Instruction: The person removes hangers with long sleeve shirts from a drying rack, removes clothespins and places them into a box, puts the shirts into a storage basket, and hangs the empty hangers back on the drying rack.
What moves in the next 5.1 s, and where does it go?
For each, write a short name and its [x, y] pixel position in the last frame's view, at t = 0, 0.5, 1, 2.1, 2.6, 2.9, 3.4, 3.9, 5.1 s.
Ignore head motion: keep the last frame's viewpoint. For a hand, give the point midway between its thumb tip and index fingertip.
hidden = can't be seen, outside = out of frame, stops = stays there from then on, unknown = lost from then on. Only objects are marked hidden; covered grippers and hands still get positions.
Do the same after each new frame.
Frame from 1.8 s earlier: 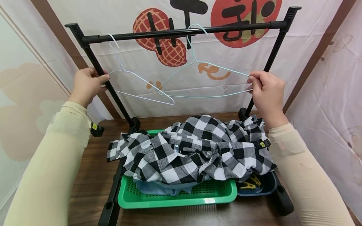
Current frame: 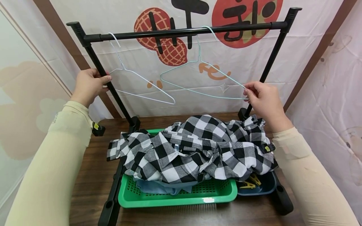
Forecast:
left hand: [105, 76] [105, 77] [107, 76] [105, 77] [105, 92] [103, 104] [118, 137] [125, 153] [120, 142]
right hand: [237, 88] [237, 89] [242, 91] [254, 101] [252, 117] [247, 129] [242, 147] [238, 155] [246, 141]

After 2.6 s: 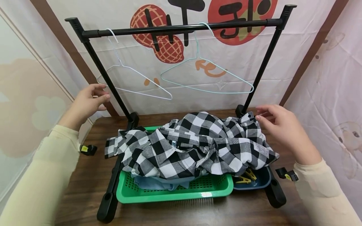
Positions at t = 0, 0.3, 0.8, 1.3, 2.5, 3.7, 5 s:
left hand: [102, 90] [100, 101] [115, 134] [123, 150] [117, 139] [170, 147] [162, 155]
right hand: [248, 113] [243, 125] [238, 142] [234, 150] [242, 137] [192, 126] [185, 147]

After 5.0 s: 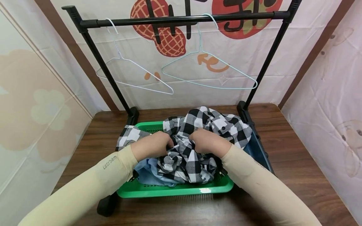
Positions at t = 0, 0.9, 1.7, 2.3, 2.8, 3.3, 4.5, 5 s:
black and white checkered shirt: [191, 146] [191, 146] [191, 146] [192, 146] [192, 147] [191, 145] [183, 150] [185, 152]
left hand: [163, 151] [166, 146] [163, 124] [176, 120] [172, 120] [166, 118] [131, 144] [140, 149]
right hand: [186, 143] [185, 140] [212, 114] [220, 133] [222, 137] [222, 120] [203, 144] [192, 155]

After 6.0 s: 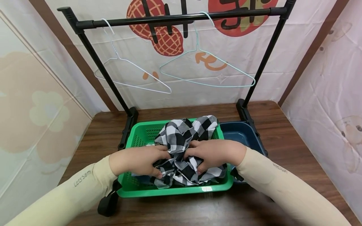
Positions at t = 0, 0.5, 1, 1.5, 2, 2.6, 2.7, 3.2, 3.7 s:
left hand: [160, 167] [162, 166] [163, 162] [162, 163] [164, 150] [165, 146] [165, 145] [164, 138] [164, 140]
right hand: [183, 166] [177, 162] [181, 140] [181, 151] [183, 161] [184, 154] [184, 153] [184, 146] [182, 144]

